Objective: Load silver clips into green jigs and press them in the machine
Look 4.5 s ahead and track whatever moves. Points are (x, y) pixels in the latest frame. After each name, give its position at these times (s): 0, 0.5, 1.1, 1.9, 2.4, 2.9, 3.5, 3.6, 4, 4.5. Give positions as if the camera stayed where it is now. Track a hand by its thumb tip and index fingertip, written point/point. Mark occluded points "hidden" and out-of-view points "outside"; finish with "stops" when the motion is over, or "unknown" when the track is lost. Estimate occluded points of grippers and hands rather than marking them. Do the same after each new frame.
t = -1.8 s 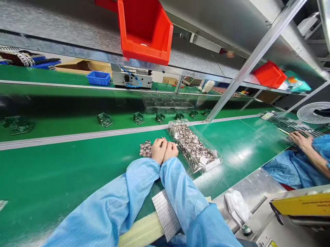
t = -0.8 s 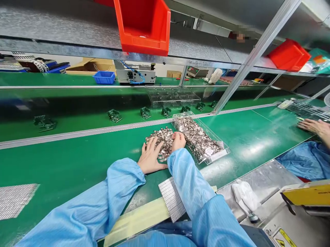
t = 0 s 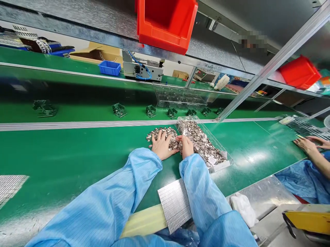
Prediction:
green plastic jig: (45, 108) (45, 108) (45, 108) (45, 108) (45, 108) (66, 106) (148, 158) (156, 159) (160, 162) (160, 162)
left hand: (178, 151)/(173, 135) (166, 156)/(160, 134) (163, 136)/(159, 129) (167, 154)/(166, 151) (79, 114)/(63, 107) (70, 107)/(62, 108) (133, 162)/(124, 154) (137, 165)/(128, 152) (145, 167)/(144, 139) (146, 183)/(151, 151)
right hand: (183, 135)/(177, 137) (166, 158)/(170, 141) (184, 150)/(181, 142) (212, 205)/(205, 203) unknown

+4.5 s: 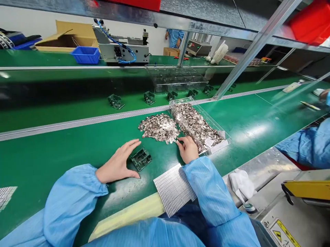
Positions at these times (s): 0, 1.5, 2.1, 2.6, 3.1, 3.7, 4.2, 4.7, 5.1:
green plastic jig: (141, 159) (181, 187) (181, 190) (185, 198) (202, 182) (206, 181) (205, 178) (200, 176) (203, 177)
silver gridded sheet: (174, 189) (174, 189) (174, 189) (174, 189) (174, 189) (177, 196) (179, 199) stops
left hand: (142, 175)/(142, 142) (173, 186)/(175, 172) (172, 185)/(173, 173) (175, 191)/(175, 178) (189, 177)/(189, 164) (192, 177)/(193, 164) (194, 176)/(191, 163) (194, 176)/(188, 161) (195, 173)/(186, 161)
right hand: (179, 142)/(177, 140) (178, 182)/(179, 187) (177, 186)/(182, 186) (178, 192)/(185, 195) (196, 208)/(188, 206) (189, 201)/(185, 207) (192, 207)/(188, 210) (193, 210)/(184, 212) (183, 215)/(179, 211)

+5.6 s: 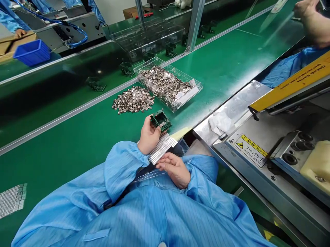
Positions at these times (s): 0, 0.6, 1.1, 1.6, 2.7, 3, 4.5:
green plastic jig: (161, 121) (161, 120) (163, 121) (163, 122) (160, 121) (125, 135) (115, 138)
silver gridded sheet: (162, 148) (162, 148) (162, 148) (162, 149) (161, 148) (154, 144) (147, 150)
left hand: (165, 125)/(158, 118) (164, 124)/(157, 118) (167, 125)/(160, 119) (167, 126)/(161, 118) (163, 126)/(157, 118) (124, 141)/(123, 129) (163, 160)/(163, 169)
right hand: (160, 165)/(160, 160) (167, 159)/(166, 159) (172, 147)/(171, 153) (173, 147)/(172, 154) (175, 143)/(172, 149) (171, 143)/(170, 152) (161, 159)/(166, 170)

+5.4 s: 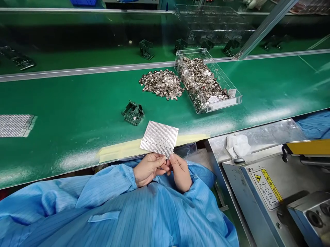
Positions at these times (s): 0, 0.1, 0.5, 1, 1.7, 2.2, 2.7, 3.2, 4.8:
left hand: (171, 157)/(169, 161) (171, 157)/(168, 160) (172, 157)/(169, 159) (170, 156)/(166, 164) (169, 157)/(164, 164) (170, 156)/(162, 171) (170, 158)/(167, 172) (171, 154)/(173, 164) (173, 163)/(167, 167)
right hand: (171, 154)/(167, 166) (171, 155)/(167, 166) (170, 154)/(168, 165) (169, 154)/(167, 165) (167, 155)/(167, 164) (169, 154)/(169, 165) (170, 153)/(169, 165) (177, 153)/(172, 167) (174, 157)/(170, 155)

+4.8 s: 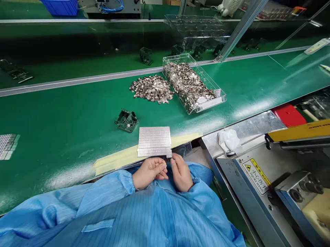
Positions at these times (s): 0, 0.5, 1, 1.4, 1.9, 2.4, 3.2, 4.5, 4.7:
green plastic jig: (126, 121) (126, 121) (126, 121) (126, 121) (126, 121) (126, 121) (126, 121) (128, 113) (129, 114)
left hand: (171, 165)/(165, 169) (170, 159)/(167, 158) (172, 156)/(167, 160) (173, 157)/(166, 166) (178, 168)/(169, 175) (170, 178)/(163, 189) (96, 104)/(97, 103) (136, 127)/(125, 103) (132, 131)/(124, 97)
right hand: (171, 159)/(167, 157) (175, 164)/(170, 160) (168, 160)/(162, 160) (168, 162)/(164, 161) (173, 171)/(171, 167) (169, 178)/(168, 176) (177, 150)/(177, 150) (166, 139)/(166, 144) (167, 137)/(167, 142)

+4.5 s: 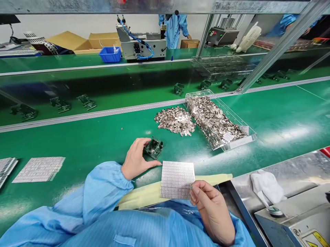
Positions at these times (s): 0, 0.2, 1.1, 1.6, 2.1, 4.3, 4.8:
green plastic jig: (154, 148) (154, 148) (196, 174) (195, 178) (219, 202) (294, 246) (186, 93)
left hand: (159, 161)/(151, 138) (155, 165)/(152, 132) (205, 186)/(193, 166) (198, 188)/(191, 170) (219, 214)/(222, 187) outside/(304, 238) (186, 102)/(181, 86)
right hand: (195, 186)/(193, 190) (196, 185)/(194, 187) (198, 178)/(196, 178) (198, 179)/(196, 181) (226, 236)/(241, 194) unknown

